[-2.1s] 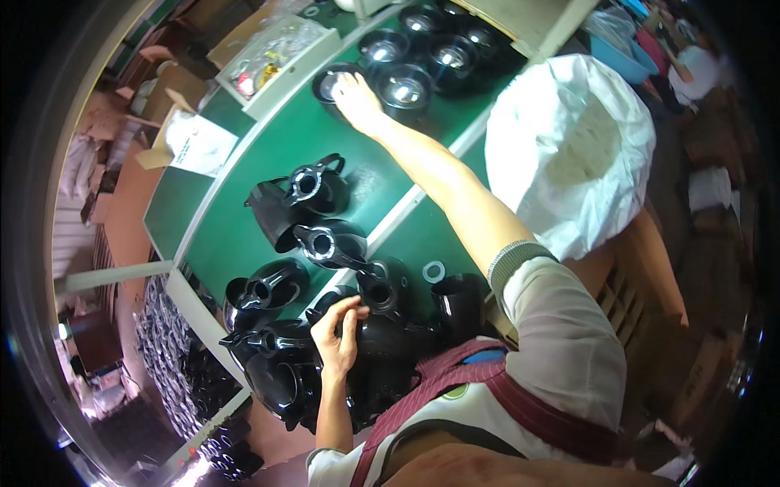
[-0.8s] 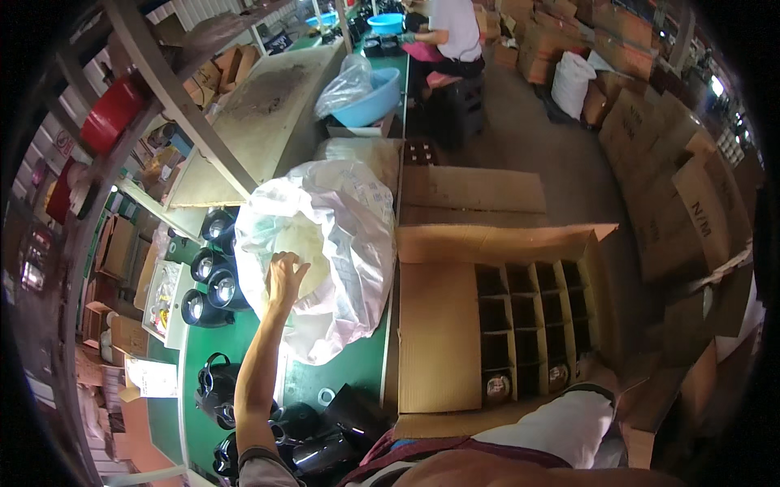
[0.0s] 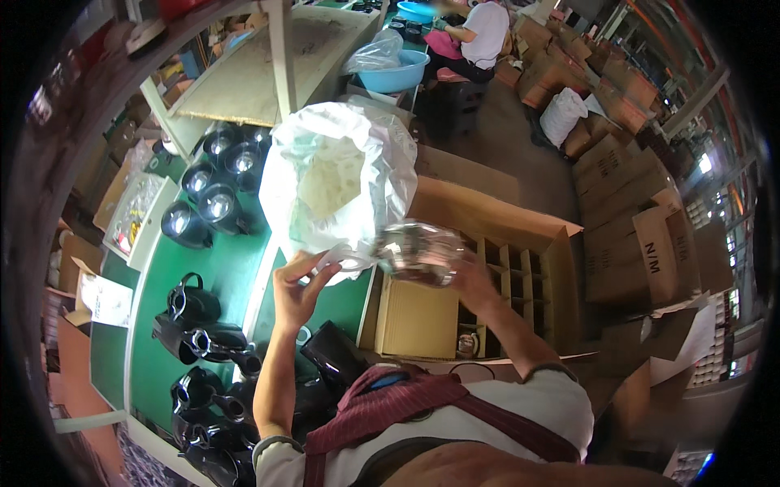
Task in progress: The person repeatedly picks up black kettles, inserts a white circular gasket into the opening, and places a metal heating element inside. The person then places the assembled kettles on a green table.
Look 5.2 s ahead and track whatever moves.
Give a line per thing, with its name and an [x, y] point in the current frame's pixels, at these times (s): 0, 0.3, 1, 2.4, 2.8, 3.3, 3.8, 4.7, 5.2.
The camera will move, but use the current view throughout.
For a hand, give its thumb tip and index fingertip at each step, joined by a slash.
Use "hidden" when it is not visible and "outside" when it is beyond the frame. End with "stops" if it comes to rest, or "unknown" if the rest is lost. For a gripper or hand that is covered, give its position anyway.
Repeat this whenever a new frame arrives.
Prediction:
black kettle: [193, 304] [193, 304] [193, 304] [256, 333] [286, 327] [280, 273] [204, 249] [214, 237] [214, 237]
shiny silver flask liner: [418, 253] [330, 297] [324, 319] hidden [308, 302] [252, 287] [201, 242] [209, 234] [209, 234]
white ring gasket: [329, 259] [278, 302] [277, 312] hidden hidden hidden hidden hidden hidden
white ring gasket: hidden hidden hidden [196, 317] [225, 307] [198, 285] [228, 315] [367, 356] [344, 343]
left hand: [334, 269]/[334, 254] [270, 305]/[261, 289] [262, 334]/[260, 322] [276, 372]/[199, 317] [306, 371]/[229, 316] [275, 319]/[206, 284] [230, 323]/[233, 319] [368, 350]/[370, 353] [342, 337]/[341, 336]
right hand: [453, 260]/[443, 253] [359, 294]/[351, 275] [354, 288]/[319, 306] [339, 325]/[323, 305] [373, 299]/[349, 289] [341, 251]/[328, 237] [216, 258]/[208, 249] [524, 347]/[532, 346] [501, 360]/[511, 341]

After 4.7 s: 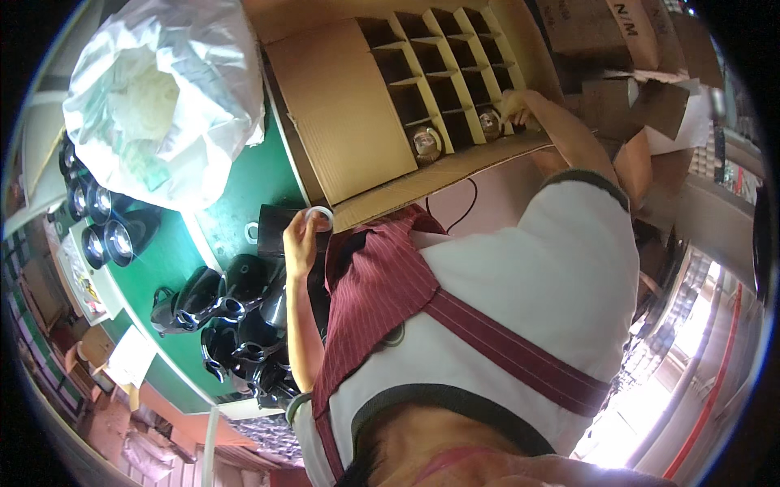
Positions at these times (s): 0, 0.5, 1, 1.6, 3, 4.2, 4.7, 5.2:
black kettle: [278, 230] [278, 230] hidden hidden [241, 237] [118, 290] [124, 286] [124, 286]
shiny silver flask liner: [490, 122] [487, 118] [292, 171] [237, 235] [247, 210] [113, 295] stops
white ring gasket: [319, 219] [286, 227] [227, 220] [207, 271] hidden hidden hidden hidden
left hand: [316, 214]/[322, 213] [278, 226]/[280, 220] [228, 228]/[207, 211] [246, 276]/[192, 276] [285, 310]/[171, 314] [247, 317]/[235, 309] [174, 288]/[161, 281] [168, 110]/[163, 102]
right hand: [499, 120]/[508, 117] [478, 139]/[481, 114] [328, 161]/[306, 120] [278, 240]/[222, 172] [278, 154]/[261, 178] [125, 288]/[120, 289] [224, 266]/[217, 256] [453, 124]/[456, 117]

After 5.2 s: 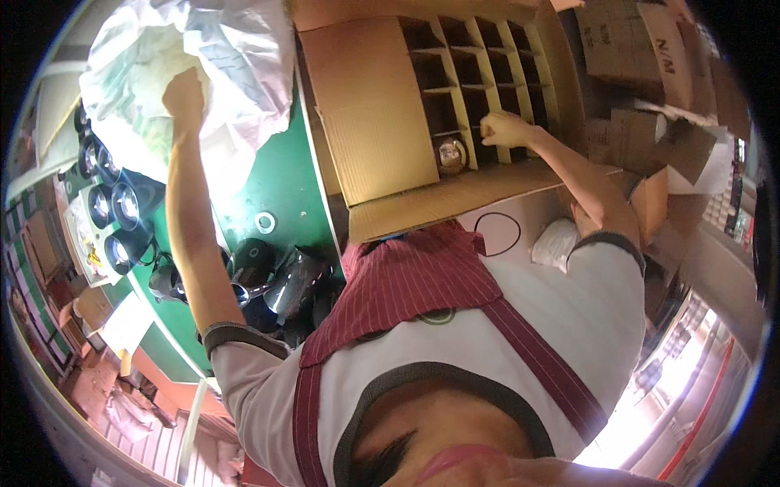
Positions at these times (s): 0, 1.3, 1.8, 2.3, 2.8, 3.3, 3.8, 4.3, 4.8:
black kettle: [194, 281] [194, 281] [194, 281] [194, 281] [194, 281] [194, 281] [164, 310] [235, 269] [246, 267]
shiny silver flask liner: [451, 153] [280, 147] [227, 244] [231, 247] [256, 230] [248, 251] [225, 222] [241, 226] [259, 229]
white ring gasket: hidden [210, 199] [197, 307] [213, 289] [257, 254] [241, 269] [215, 236] hidden hidden
white ring gasket: hidden hidden hidden hidden [204, 307] [185, 305] [175, 321] [161, 345] [165, 345]
left hand: [198, 78]/[193, 69] [218, 220]/[191, 203] [214, 317]/[191, 308] [216, 313]/[202, 306] [227, 317]/[203, 293] [186, 302]/[184, 300] [176, 318]/[154, 349] [253, 345]/[159, 354] [272, 357]/[161, 351]
right hand: [485, 142]/[489, 135] [333, 152]/[305, 85] [237, 218]/[220, 210] [227, 222]/[228, 219] [251, 183]/[246, 219] [239, 217]/[240, 222] [220, 188]/[224, 202] [304, 229]/[258, 212] [283, 195]/[256, 187]

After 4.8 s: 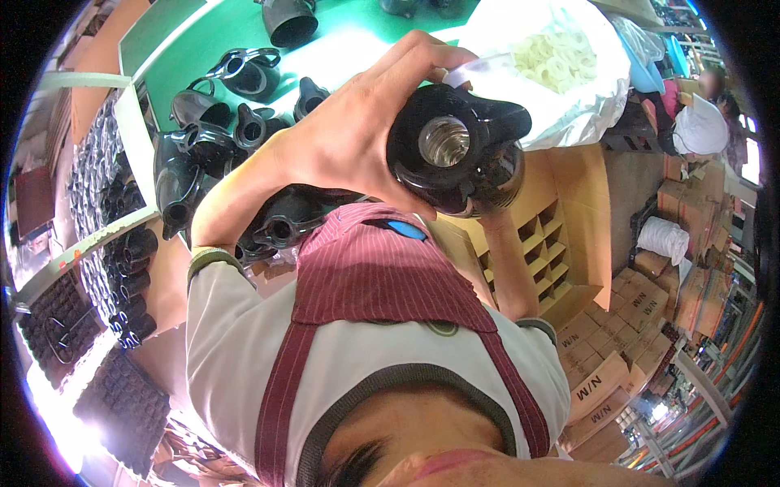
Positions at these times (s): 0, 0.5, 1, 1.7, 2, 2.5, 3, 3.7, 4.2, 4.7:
black kettle: [456, 146] [459, 129] [446, 88] [357, 8] [356, 3] outside stops
black kettle: [289, 21] [289, 21] [289, 21] [280, 9] [273, 18] [278, 20] [303, 25] stops
shiny silver flask liner: [444, 141] [443, 124] [424, 81] [359, 1] outside outside stops
shiny silver flask liner: hidden hidden hidden hidden hidden hidden hidden [529, 184] [540, 186] [529, 205]
white ring gasket: [478, 69] [479, 64] [412, 13] [305, 6] [332, 27] [394, 84] [468, 172] [478, 190] [495, 206] [534, 169]
brown cardboard box flap: [469, 231] [469, 231] [469, 231] [469, 231] [469, 231] [469, 231] [497, 202] [523, 172] stops
left hand: [430, 200]/[478, 62] [428, 178]/[478, 50] [412, 117]/outside [309, 13]/[308, 4] [269, 19]/[269, 19] [272, 17]/[263, 11] [474, 181]/[464, 172] [485, 207]/[476, 185] [505, 204]/[495, 195] [540, 157]/[547, 152]
right hand: [489, 166]/[477, 136] [490, 162]/[468, 134] [504, 114]/[492, 98] [371, 38]/[364, 18] [361, 22]/[358, 11] [347, 38]/[352, 29] [508, 223]/[498, 233] [525, 179]/[534, 185] [538, 186]/[556, 187] [554, 243]/[546, 216]

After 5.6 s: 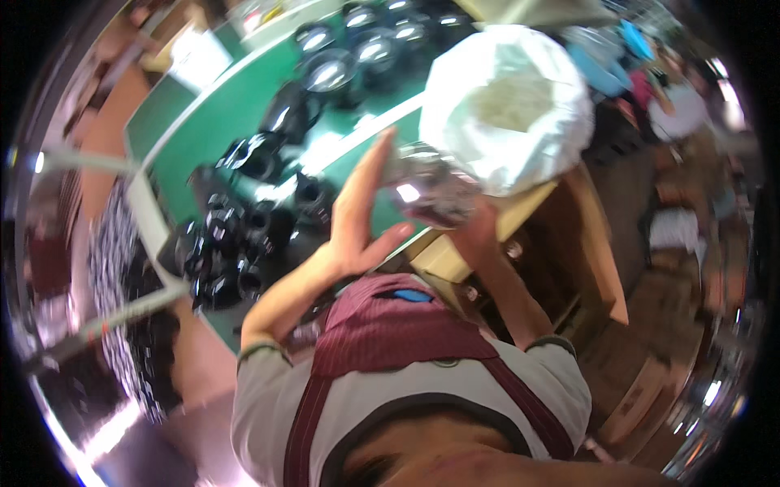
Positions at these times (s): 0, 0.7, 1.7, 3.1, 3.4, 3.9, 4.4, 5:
black kettle: [289, 113] [276, 96] [436, 216] [463, 179] [371, 114] [241, 72] [266, 70] [280, 71]
shiny silver flask liner: [433, 186] [447, 173] [430, 194] [465, 180] [351, 107] [243, 60] [266, 63] [276, 61]
white ring gasket: [389, 164] [411, 147] hidden hidden hidden hidden hidden hidden
left hand: [396, 200]/[376, 137] [287, 96]/[244, 82] [434, 311]/[410, 182] [438, 268]/[398, 139] [394, 180]/[356, 124] [247, 132]/[272, 127] [272, 196]/[286, 179] [504, 121]/[501, 117]
right hand: [458, 196]/[436, 180] [500, 184]/[464, 167] [510, 184]/[469, 162] [536, 171]/[500, 135] [468, 175]/[452, 140] [261, 87]/[255, 72] [274, 85]/[267, 74] [566, 243]/[563, 247]

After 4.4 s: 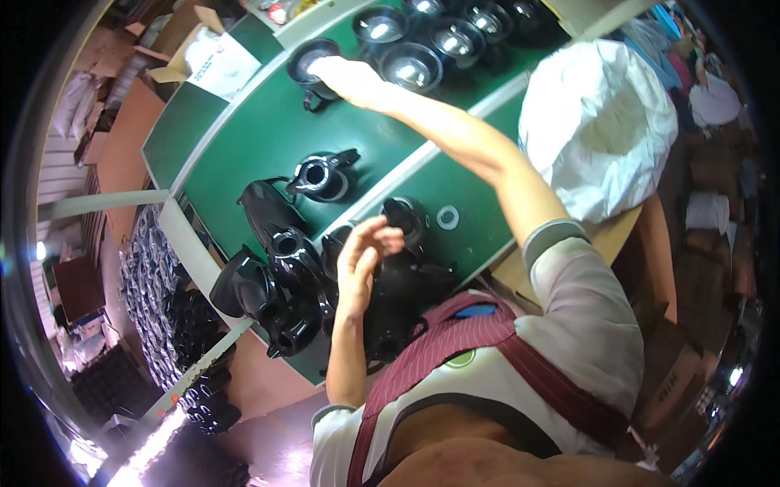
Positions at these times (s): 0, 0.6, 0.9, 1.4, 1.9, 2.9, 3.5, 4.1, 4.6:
black kettle: [316, 69] [334, 70] stops
black kettle: [322, 178] [322, 178] [322, 178] [322, 178] [322, 178] [322, 178] [322, 178] [322, 178] [343, 167]
shiny silver flask liner: hidden [594, 258] [576, 253] [604, 262] [603, 247] [567, 255] [575, 263] [529, 247] [507, 202]
white ring gasket: hidden hidden hidden [607, 149] [593, 252] [538, 268] [568, 288] [495, 292] [470, 196]
left hand: [375, 249]/[381, 219] [592, 136]/[587, 129] [564, 124]/[552, 113] [602, 146]/[598, 132] [591, 239]/[602, 221] [529, 257]/[544, 258] [568, 279]/[590, 261] [511, 299]/[509, 275] [359, 179]/[327, 151]
right hand: [331, 88]/[319, 75] [636, 257]/[631, 258] [573, 263]/[580, 254] [599, 265]/[616, 255] [640, 264]/[617, 232] [599, 282]/[598, 227] [607, 272]/[600, 247] [566, 242]/[547, 238] [554, 189]/[504, 188]

